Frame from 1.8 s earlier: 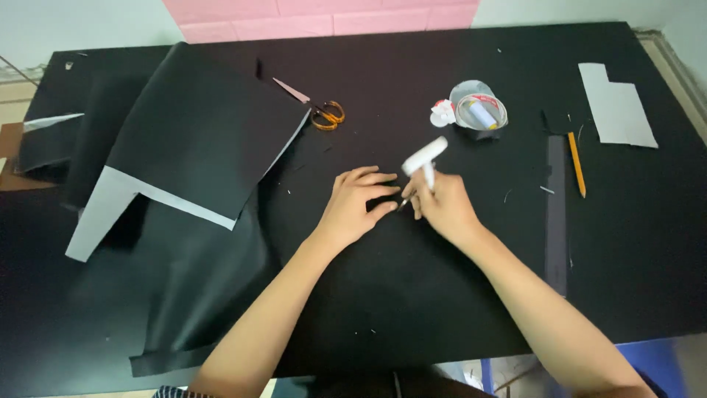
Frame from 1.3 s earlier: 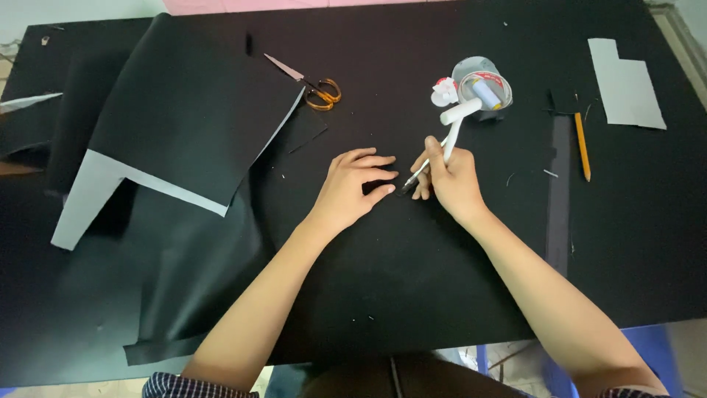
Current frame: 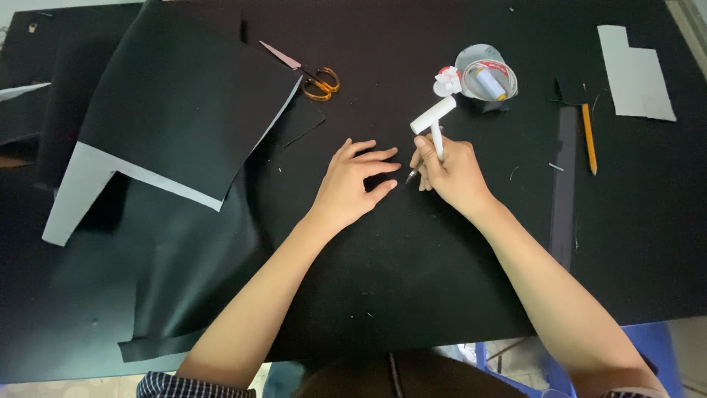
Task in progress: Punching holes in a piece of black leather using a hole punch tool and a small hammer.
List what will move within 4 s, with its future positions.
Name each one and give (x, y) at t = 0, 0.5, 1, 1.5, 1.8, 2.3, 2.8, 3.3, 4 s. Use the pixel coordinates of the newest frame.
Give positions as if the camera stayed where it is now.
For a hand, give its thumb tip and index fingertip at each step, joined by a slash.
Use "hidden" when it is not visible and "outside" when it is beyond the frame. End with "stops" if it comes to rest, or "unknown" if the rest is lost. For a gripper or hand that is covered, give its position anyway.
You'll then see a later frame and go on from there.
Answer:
small white hammer: (436, 134) (416, 153) (396, 165) (466, 111) (421, 111) (415, 104) (379, 124) (402, 108) (387, 130)
thin metal hole punch: (414, 171) (412, 172) (410, 158) (356, 127) (350, 129) (353, 133) (356, 137) stops
left hand: (394, 183)/(399, 169) (394, 183)/(397, 169) (406, 185)/(398, 178) (369, 156)/(365, 143) (362, 153)/(362, 145) (364, 153)/(363, 150) stops
right hand: (419, 137)/(413, 167) (402, 150)/(417, 176) (394, 164)/(408, 182) (439, 134)/(432, 146) (428, 158)/(407, 146) (430, 146)/(411, 128) (418, 163)/(411, 160) (452, 148)/(434, 167) (438, 153)/(430, 175)

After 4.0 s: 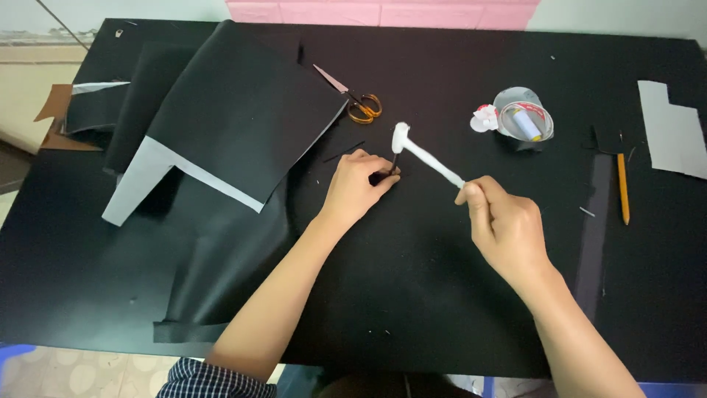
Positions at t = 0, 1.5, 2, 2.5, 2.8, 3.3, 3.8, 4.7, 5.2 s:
small white hammer: (425, 158) (453, 141) (434, 154) (443, 144) (440, 146) (433, 165) (504, 169) (454, 184) (497, 232)
thin metal hole punch: (394, 164) (394, 161) (395, 161) (395, 163) (397, 164) (392, 172) (397, 162) (436, 190) (433, 189)
left hand: (398, 179)/(395, 174) (401, 179)/(394, 175) (399, 180)/(395, 175) (398, 181)/(394, 175) (399, 180)/(395, 176) (398, 181)/(392, 177) (405, 184)/(405, 175) (425, 220)/(426, 197) (418, 204)/(424, 196)
right hand: (473, 185)/(462, 204) (502, 181)/(479, 207) (481, 182)/(468, 209) (484, 180)/(472, 191) (487, 181)/(474, 194) (480, 181)/(471, 191) (550, 151)/(545, 156) (441, 181)/(441, 187) (427, 196)/(431, 193)

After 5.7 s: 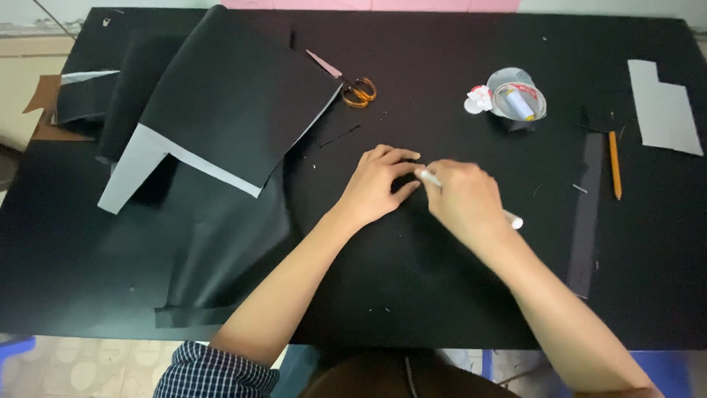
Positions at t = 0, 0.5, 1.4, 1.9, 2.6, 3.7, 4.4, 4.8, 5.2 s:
small white hammer: (436, 182) (444, 167) (481, 154) (479, 154) (464, 151) (459, 156) (453, 164) (448, 171) (495, 153)
thin metal hole punch: (429, 168) (426, 167) (447, 164) (446, 163) (442, 163) (441, 161) (442, 156) (437, 162) (421, 147)
left hand: (419, 183)/(421, 172) (418, 182)/(422, 170) (416, 181)/(422, 171) (416, 180)/(422, 171) (416, 181)/(422, 170) (412, 167)/(427, 170) (439, 184)/(434, 159) (429, 181)/(433, 163) (417, 170)/(417, 161)
right hand: (426, 178)/(425, 180) (435, 168)/(435, 165) (446, 134)/(447, 155) (443, 135)/(445, 159) (437, 143)/(444, 163) (431, 149)/(440, 166) (430, 158)/(439, 173) (432, 166)/(440, 178) (525, 100)/(477, 128)

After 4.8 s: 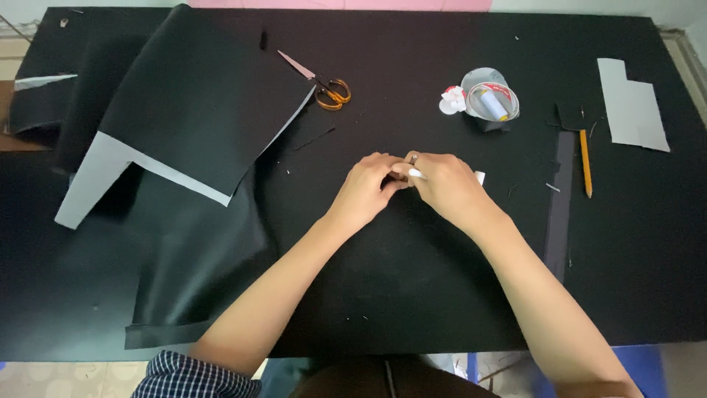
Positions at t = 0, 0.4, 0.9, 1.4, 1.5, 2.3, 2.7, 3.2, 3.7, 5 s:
small white hammer: (422, 175) (465, 157) (427, 123) (404, 128) (398, 134) (405, 142) (407, 143) (408, 133) (412, 127) (420, 125)
thin metal hole punch: (412, 165) (396, 150) (372, 132) (374, 138) (375, 137) (375, 145) (376, 146) (373, 140) stops
left hand: (405, 185)/(408, 166) (392, 174)/(392, 165) (374, 160)/(372, 154) stops
right hand: (406, 170)/(414, 182) (492, 104)/(448, 131) (447, 145)/(436, 130) (426, 161)/(418, 156) (423, 168)/(414, 165) (431, 167)/(427, 174) (430, 165)/(429, 176) (435, 161)/(434, 175) (438, 162)/(440, 178) (437, 167)/(438, 175)

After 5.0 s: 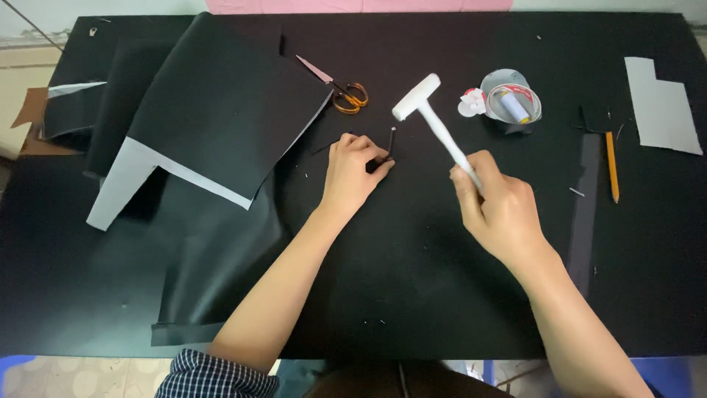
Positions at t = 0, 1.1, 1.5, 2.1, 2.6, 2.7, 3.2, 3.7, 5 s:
small white hammer: (440, 130) (436, 133) (427, 141) (446, 125) (431, 131) (425, 139) (423, 143) (472, 157) (437, 160)
thin metal hole punch: (391, 143) (392, 142) (392, 145) (391, 142) (392, 142) (391, 143) (391, 146) (399, 157) (420, 172)
left hand: (391, 162)/(386, 160) (393, 161)/(387, 160) (391, 162)/(386, 161) (392, 163)/(387, 161) (392, 161)/(386, 161) (391, 163)/(386, 161) (392, 161)/(386, 160) (396, 167)/(394, 167) (400, 185)/(409, 177)
right hand: (457, 172)/(458, 180) (457, 175)/(459, 174) (452, 176)/(456, 184) (468, 167)/(461, 168) (461, 171)/(457, 177) (454, 172)/(454, 180) (453, 173)/(451, 182) (493, 141)/(484, 149) (429, 159)/(427, 166)

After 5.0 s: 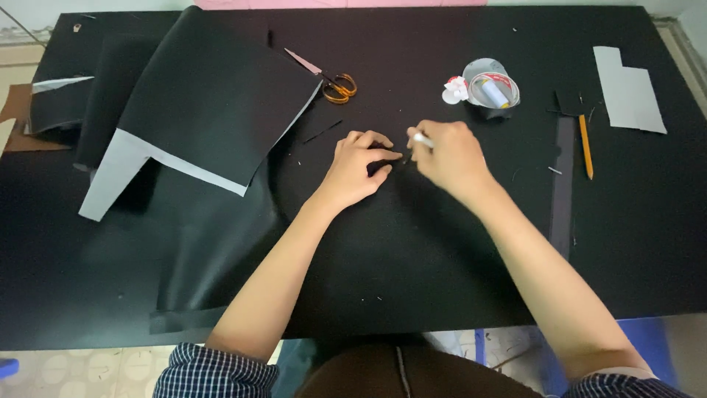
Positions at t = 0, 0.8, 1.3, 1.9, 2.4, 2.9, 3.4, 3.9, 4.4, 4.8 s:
small white hammer: (425, 142) (444, 166) (430, 150) (479, 178) (479, 178) (479, 177) (476, 177) (442, 145) (435, 150) (458, 165)
thin metal hole punch: (410, 154) (410, 157) (411, 159) (421, 154) (424, 153) (426, 150) (428, 148) (418, 156) (416, 155) (413, 150)
right hand: (418, 141)/(416, 148) (412, 157)/(409, 156) (420, 146)/(416, 148) (441, 124)/(427, 146) (445, 123)/(430, 144) (446, 122)/(431, 143) (444, 119)/(434, 140) (423, 137)/(424, 143) (422, 140)/(424, 149) (417, 153)/(417, 153)

